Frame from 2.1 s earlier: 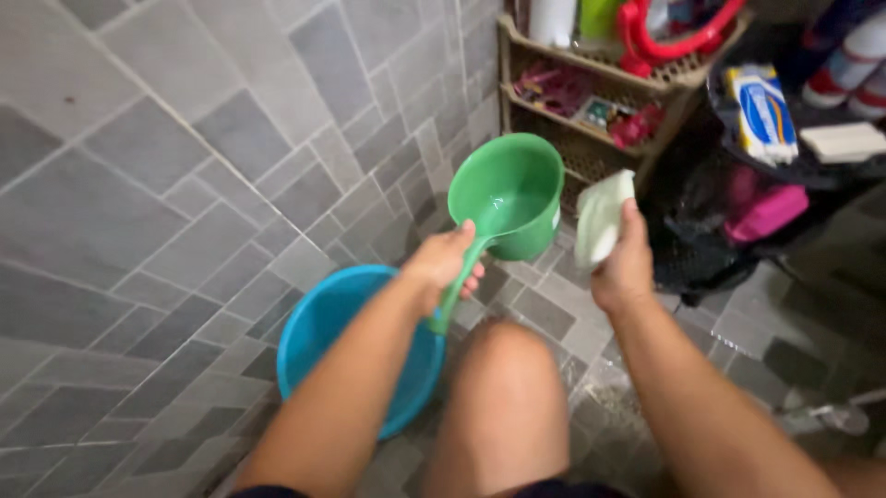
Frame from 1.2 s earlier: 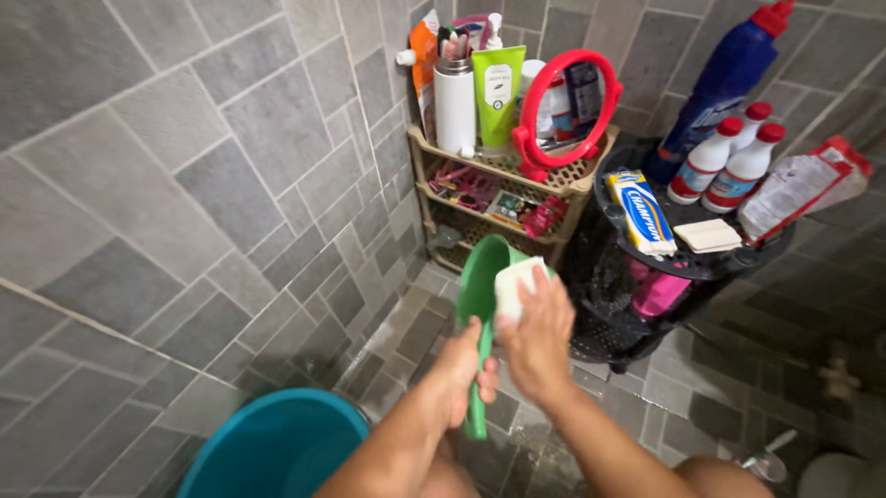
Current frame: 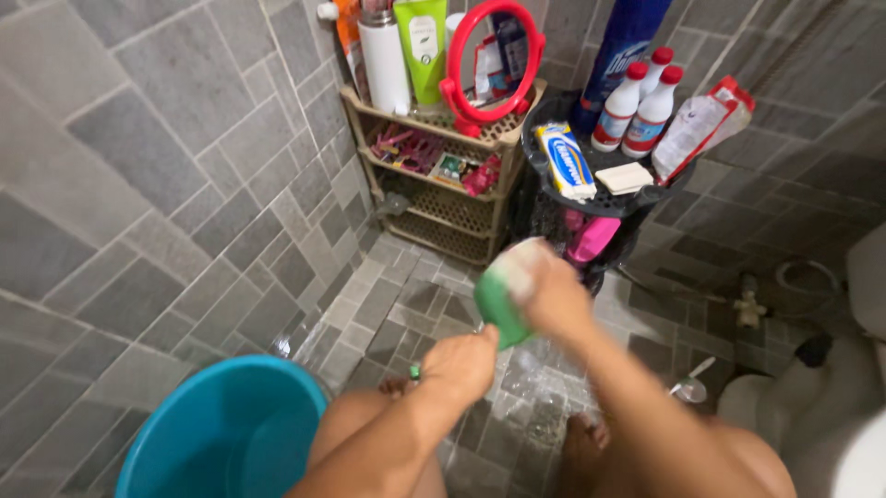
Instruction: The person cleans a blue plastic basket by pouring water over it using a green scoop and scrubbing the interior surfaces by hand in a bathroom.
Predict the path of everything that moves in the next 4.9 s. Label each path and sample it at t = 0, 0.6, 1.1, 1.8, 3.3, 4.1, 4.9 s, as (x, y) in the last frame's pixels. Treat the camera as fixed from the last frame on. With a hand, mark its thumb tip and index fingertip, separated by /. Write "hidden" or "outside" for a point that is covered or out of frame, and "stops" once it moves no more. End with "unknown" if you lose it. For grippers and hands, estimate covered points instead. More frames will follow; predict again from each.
green plastic water scoop: (500, 307) (537, 336) (539, 332) (452, 256) (520, 312) (522, 347) (514, 297)
white scrubbing sponge pad: (519, 263) (538, 279) (558, 281) (475, 213) (524, 259) (522, 298) (553, 281)
left hand: (480, 347)/(483, 344) (494, 361)/(494, 358) (493, 362)/(488, 366) (444, 309)/(440, 292) (460, 334)/(461, 330) (469, 335)/(470, 340) (474, 327)/(479, 327)
right hand: (509, 289)/(513, 259) (528, 287)/(523, 277) (541, 285)/(538, 283) (462, 259)/(480, 202) (513, 265)/(505, 263) (518, 310)/(513, 293) (543, 302)/(558, 270)

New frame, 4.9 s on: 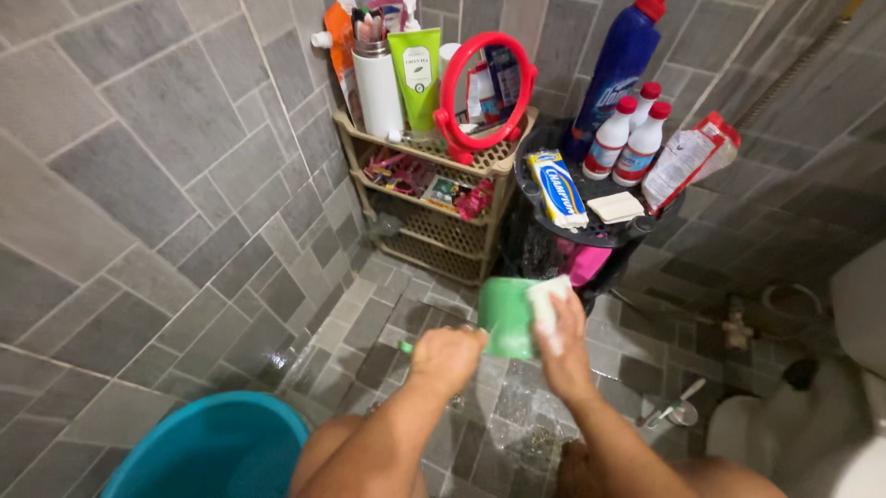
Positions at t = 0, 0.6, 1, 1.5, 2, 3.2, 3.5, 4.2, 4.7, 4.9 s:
green plastic water scoop: (509, 318) (543, 329) (564, 300) (503, 292) (528, 335) (524, 319) (511, 329) (523, 303) (520, 296) (506, 304)
white scrubbing sponge pad: (548, 303) (579, 296) (571, 294) (560, 292) (532, 357) (505, 328) (495, 358) (499, 337) (485, 318) (473, 349)
left hand: (469, 349)/(473, 349) (497, 376)/(486, 365) (530, 354)/(513, 346) (499, 344)/(486, 343) (496, 383)/(489, 359) (518, 327)/(462, 296) (497, 326)/(467, 283) (495, 315)/(457, 290) (506, 321)/(453, 278) (485, 309)/(455, 268)
right hand: (539, 324)/(554, 292) (571, 297)/(564, 289) (587, 309)/(543, 303) (554, 299)/(564, 282) (530, 382)/(514, 363) (485, 361)/(496, 321) (510, 422)/(481, 361) (497, 360)/(491, 344) (492, 349)/(495, 341) (477, 380)/(477, 336)

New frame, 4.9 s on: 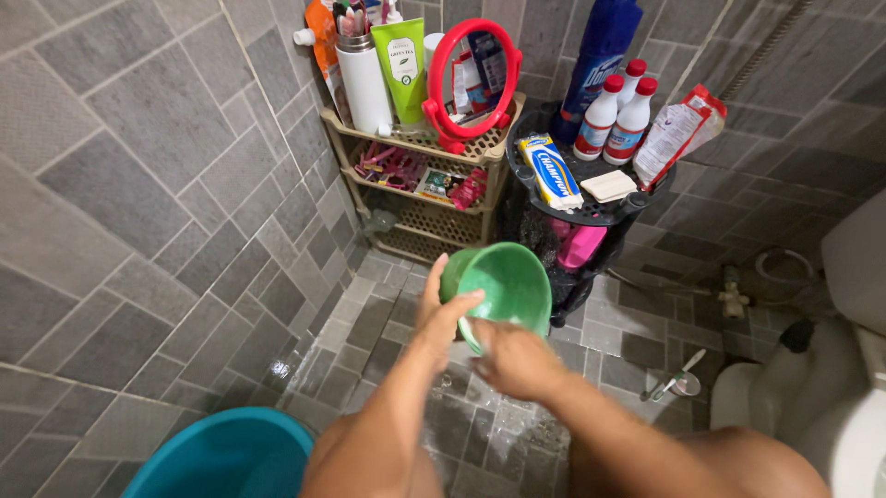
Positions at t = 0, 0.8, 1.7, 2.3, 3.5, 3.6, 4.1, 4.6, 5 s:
green plastic water scoop: (500, 288) (505, 295) (532, 313) (536, 304) (522, 284) (523, 278) (481, 272) (486, 279) (474, 277)
white scrubbing sponge pad: (471, 335) (483, 324) (566, 289) (574, 320) (557, 327) (541, 339) (487, 339) (479, 339) (491, 309)
left hand: (480, 294)/(447, 256) (453, 285)/(494, 313) (494, 292)/(523, 334) (512, 310)/(476, 310) (474, 282)/(515, 313) (476, 285)/(511, 300) (439, 264)/(455, 263) (440, 265)/(465, 271) (437, 271)/(453, 266)
right hand: (476, 365)/(473, 322) (485, 343)/(475, 317) (530, 320)/(530, 305) (499, 335)/(511, 318) (581, 289)/(546, 276) (560, 291)/(532, 285) (481, 358)/(474, 329) (475, 360)/(460, 342) (513, 329)/(491, 314)

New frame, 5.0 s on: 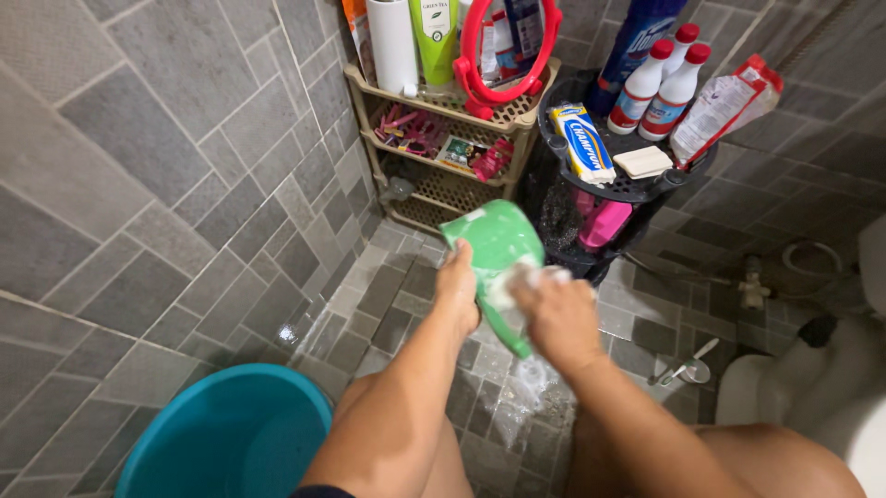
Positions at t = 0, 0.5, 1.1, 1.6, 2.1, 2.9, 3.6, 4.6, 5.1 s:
green plastic water scoop: (498, 250) (495, 248) (493, 245) (491, 267) (516, 285) (553, 311) (527, 333) (535, 310) (545, 269)
white scrubbing sponge pad: (514, 284) (518, 275) (503, 283) (517, 244) (538, 249) (601, 263) (550, 271) (597, 291) (616, 274)
left hand: (461, 241)/(477, 238) (458, 246)/(477, 244) (455, 241)/(468, 242) (537, 315)/(539, 278) (531, 327)/(550, 297) (481, 243)/(533, 258) (530, 265)/(515, 271) (447, 230)/(482, 259) (468, 252)/(477, 274)
right hand: (535, 306)/(513, 289) (534, 304)/(514, 275) (504, 317)/(490, 289) (515, 271)/(499, 243) (533, 245)/(533, 241) (597, 247)/(585, 240) (550, 287)/(539, 263) (587, 280)/(568, 268) (612, 257)/(595, 252)

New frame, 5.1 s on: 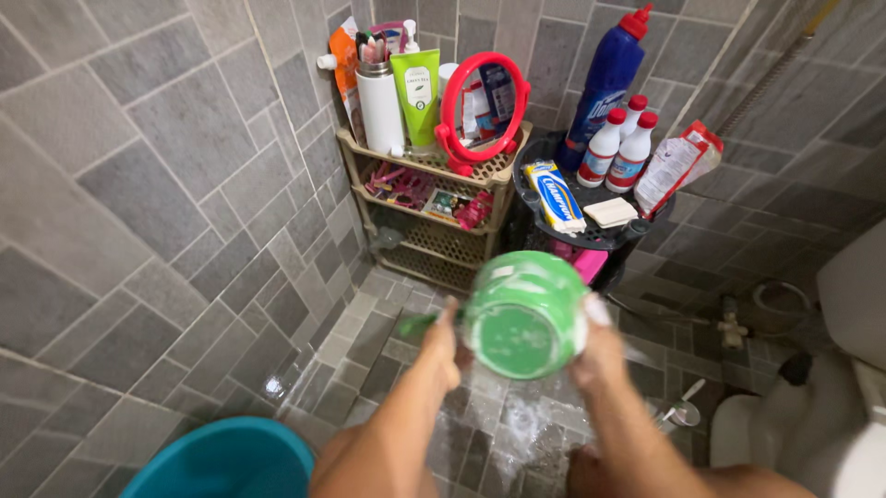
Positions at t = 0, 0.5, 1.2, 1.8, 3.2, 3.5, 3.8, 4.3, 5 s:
green plastic water scoop: (525, 314) (530, 382) (515, 395) (512, 381) (522, 347) (539, 350) (534, 387) (525, 363) (495, 348)
white scrubbing sponge pad: (591, 315) (557, 330) (537, 346) (559, 344) (575, 395) (606, 345) (554, 319) (553, 306) (529, 308)
left hand: (450, 301)/(461, 323) (504, 314)/(498, 337) (506, 313)/(498, 340) (508, 308)/(481, 334) (455, 293)/(471, 316) (479, 298)/(492, 313) (543, 341)/(515, 342) (500, 303)/(486, 325) (483, 293)/(466, 314)
right hand: (586, 299)/(570, 295) (539, 328)/(533, 324) (530, 336)/(525, 333) (550, 328)/(536, 333) (559, 339)/(536, 334) (602, 323)/(573, 323) (545, 316)/(541, 311) (554, 300)/(542, 302) (522, 294)/(519, 283)

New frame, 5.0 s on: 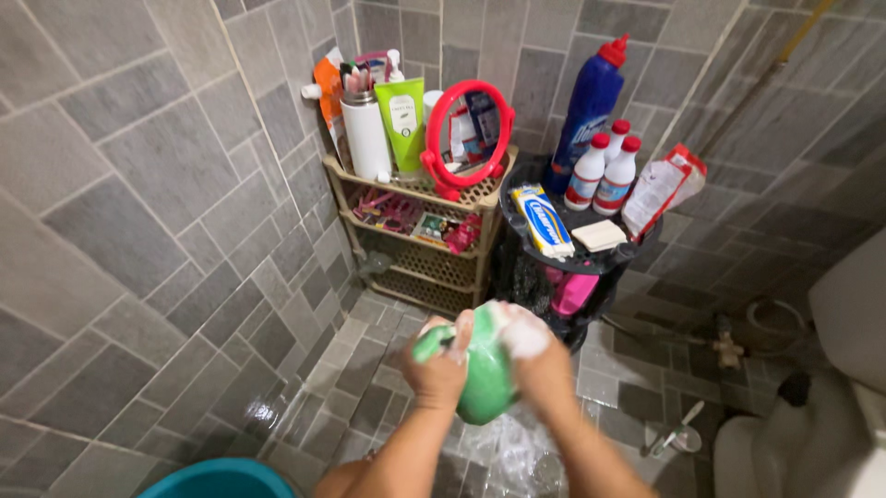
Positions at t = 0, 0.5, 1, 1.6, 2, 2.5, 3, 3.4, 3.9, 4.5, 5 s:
green plastic water scoop: (485, 373) (493, 354) (474, 334) (463, 346) (462, 347) (469, 361) (485, 370) (504, 344) (504, 427) (482, 415) (481, 397)
white scrubbing sponge pad: (518, 332) (532, 317) (527, 371) (505, 340) (500, 337) (500, 325) (520, 340) (513, 410) (541, 378) (514, 410) (503, 411)
left hand: (470, 318)/(455, 339) (434, 306)/(441, 326) (414, 316)/(428, 329) (429, 312)/(430, 346) (428, 310)/(433, 342) (446, 316)/(436, 354) (461, 316)/(451, 340) (471, 313)/(460, 330) (515, 367)/(507, 358) (484, 313)/(486, 339) (437, 303)/(460, 318)
right hand: (510, 318)/(507, 306) (531, 313)/(505, 307) (520, 358)/(534, 332) (494, 359)/(505, 320) (487, 363)/(501, 319) (488, 337)/(497, 308) (506, 333)/(505, 313) (534, 347)/(494, 350) (521, 395)/(505, 367) (510, 453)/(485, 435) (492, 443)/(482, 398)

